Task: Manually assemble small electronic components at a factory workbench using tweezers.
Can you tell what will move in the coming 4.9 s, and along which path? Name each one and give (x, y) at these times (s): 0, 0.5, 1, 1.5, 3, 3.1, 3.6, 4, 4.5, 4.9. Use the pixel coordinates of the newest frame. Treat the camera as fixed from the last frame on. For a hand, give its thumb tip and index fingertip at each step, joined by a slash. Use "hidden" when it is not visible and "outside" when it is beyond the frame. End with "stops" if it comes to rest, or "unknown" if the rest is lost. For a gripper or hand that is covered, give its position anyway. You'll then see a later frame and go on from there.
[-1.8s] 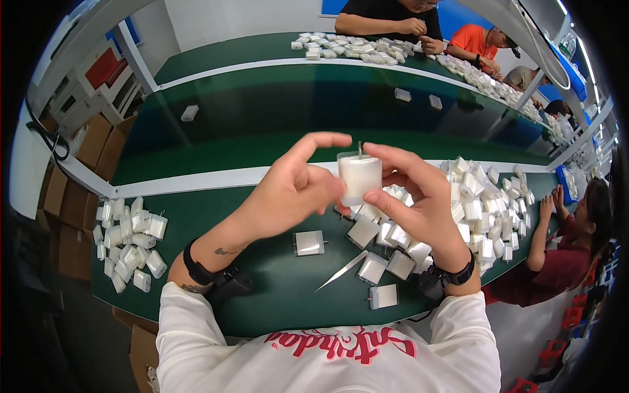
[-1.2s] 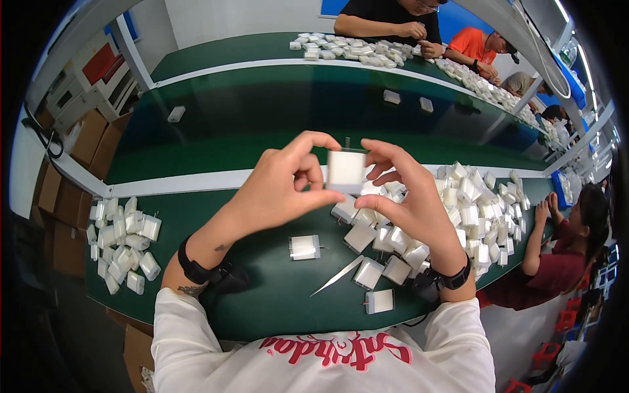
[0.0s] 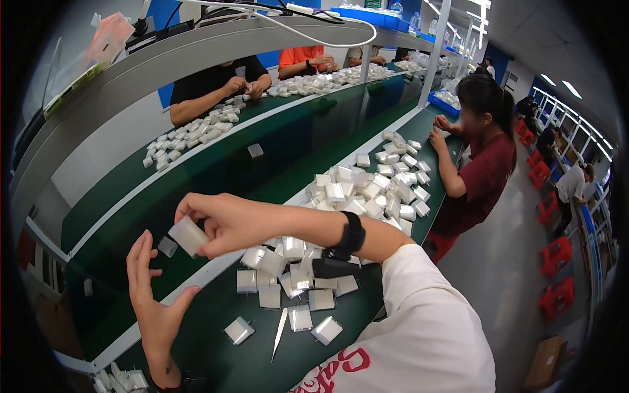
white plastic-wrapped charger: (189, 236) (192, 293) (197, 299) (194, 289) (146, 285) stops
white plastic-wrapped charger: (255, 150) (255, 150) (255, 150) (255, 150) (212, 178) (218, 174) (205, 247) (206, 282) (200, 284) (195, 271)
left hand: (192, 290)/(151, 233) (223, 303)/(190, 260) (221, 307)/(200, 275) (211, 305)/(182, 255) (161, 295)/(135, 263) (165, 287)/(141, 255) (235, 332)/(218, 333) (217, 308)/(184, 271) (206, 301)/(182, 265) (215, 303)/(172, 250)
right hand: (208, 254)/(184, 221) (239, 308)/(199, 256) (239, 299)/(207, 265) (227, 294)/(199, 246) (217, 189)/(204, 174) (221, 183)/(210, 169) (218, 269)/(170, 232) (227, 296)/(192, 260) (224, 294)/(189, 259) (215, 290)/(187, 229)

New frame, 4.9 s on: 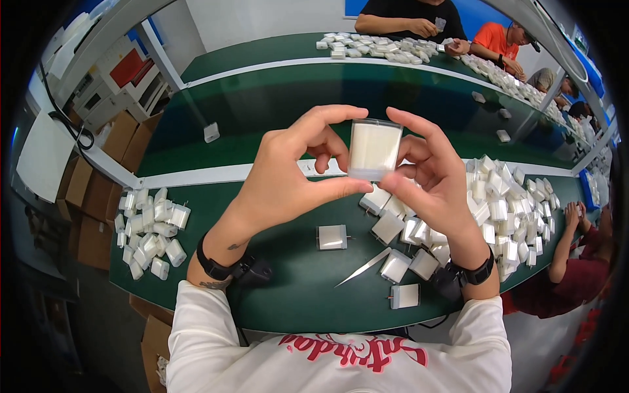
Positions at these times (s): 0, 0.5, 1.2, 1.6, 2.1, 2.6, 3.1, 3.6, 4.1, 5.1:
white plastic-wrapped charger: (374, 149) (380, 161) (359, 150) (348, 145) stops
white plastic-wrapped charger: (503, 136) (503, 136) (503, 136) (503, 136) (503, 136) (503, 136) (503, 136) (503, 136) (503, 136) (436, 116)
left hand: (361, 195)/(358, 114) (368, 198)/(364, 126) (331, 143)/(322, 92) (305, 146)/(316, 119) (314, 153)/(324, 134) (309, 150)/(317, 131) (310, 149)/(317, 130) (314, 152)/(321, 133) (305, 164)/(320, 137) (332, 170)/(339, 139)
right hand: (377, 182)/(390, 107) (375, 199)/(392, 127) (363, 180)/(366, 136) (350, 183)/(351, 161) (339, 185)/(337, 167) (341, 184)/(341, 167) (340, 186)/(338, 172) (340, 189)/(338, 174) (350, 193)/(355, 177) (436, 128)/(444, 115)

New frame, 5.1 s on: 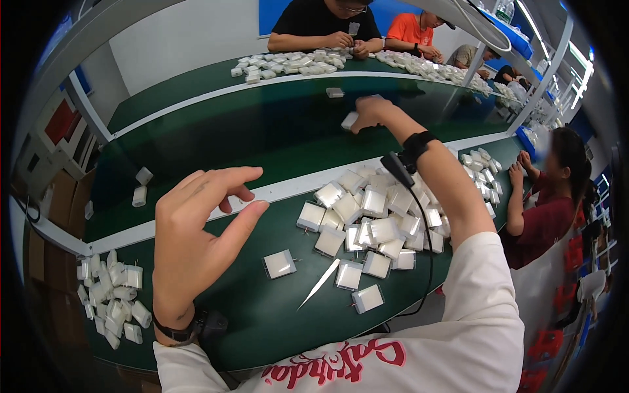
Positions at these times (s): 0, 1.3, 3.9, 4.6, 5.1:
white plastic-wrapped charger: (350, 120) (294, 188) (157, 186) stops
white plastic-wrapped charger: (335, 92) (335, 92) (340, 154) (283, 177) (260, 178)
left hand: (251, 208)/(249, 176) (296, 231)/(280, 155) (325, 202)/(308, 133) (309, 207)/(311, 145) (300, 201)/(294, 142)
right hand: (353, 131)/(359, 116) (309, 199)/(300, 146) (337, 195)/(333, 131) (309, 199)/(294, 139) (311, 213)/(313, 143)

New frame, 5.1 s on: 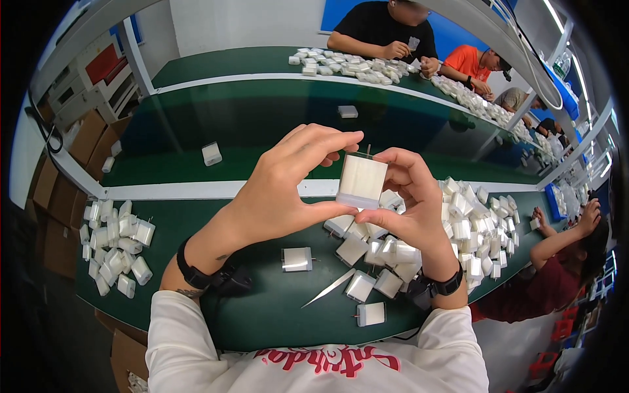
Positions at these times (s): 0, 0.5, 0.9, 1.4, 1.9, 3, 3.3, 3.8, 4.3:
metal tweezers: (329, 288) (329, 288) (329, 288) (329, 288) (329, 288) (329, 288) (329, 288) (310, 290) (382, 170)
white plastic-wrapped charger: (362, 181) (299, 137) (267, 126) stops
white plastic-wrapped charger: (347, 111) (347, 111) (339, 107) (441, 145) (565, 197) (376, 185) (351, 157) (314, 147) (309, 147)
left hand: (346, 205)/(360, 148) (303, 146)/(294, 117) (336, 126)/(338, 111) (364, 171)/(356, 122) (335, 214)/(340, 147) (335, 203)/(354, 157) (326, 180)/(328, 126) (322, 171)/(307, 111) (326, 178)/(289, 118)
right hand: (354, 220)/(375, 154) (384, 177)/(398, 132) (380, 188)/(386, 158) (369, 187)/(388, 130) (351, 214)/(368, 153) (357, 209)/(368, 157) (350, 222)/(363, 194) (335, 292)/(331, 282) (387, 189)/(393, 174)

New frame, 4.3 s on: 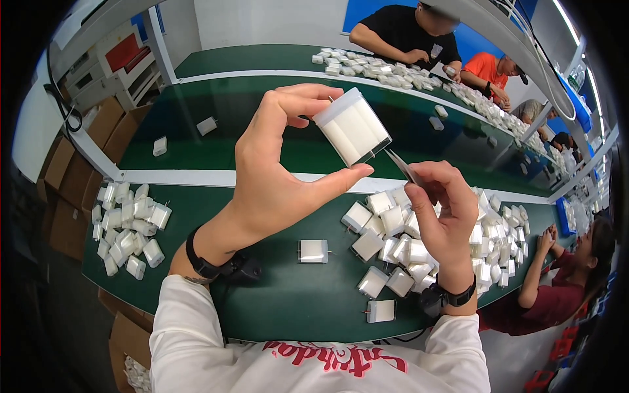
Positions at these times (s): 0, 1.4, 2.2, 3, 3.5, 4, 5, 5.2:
metal tweezers: (403, 167) (431, 146) (424, 149) (434, 155) (462, 135) (491, 131) (438, 168) (444, 181)
white plastic-wrapped charger: (353, 127) (381, 182) (402, 188) (424, 193) (347, 136) (283, 136) stops
white plastic-wrapped charger: (436, 123) (436, 123) (436, 123) (436, 123) (436, 123) (436, 123) (398, 164) (390, 180)
left hand: (351, 169)/(323, 108) (356, 135)/(370, 158) (369, 216)/(384, 154) (374, 218)/(390, 157) (329, 156)/(339, 116) (351, 130)/(345, 112) (370, 189)/(382, 109) (363, 204)/(382, 119)
right hand: (408, 185)/(414, 170) (415, 186)/(428, 151) (377, 214)/(405, 162) (384, 215)/(409, 160) (454, 159)/(448, 134) (488, 148)/(471, 138) (390, 193)/(428, 166) (384, 211)/(427, 183)

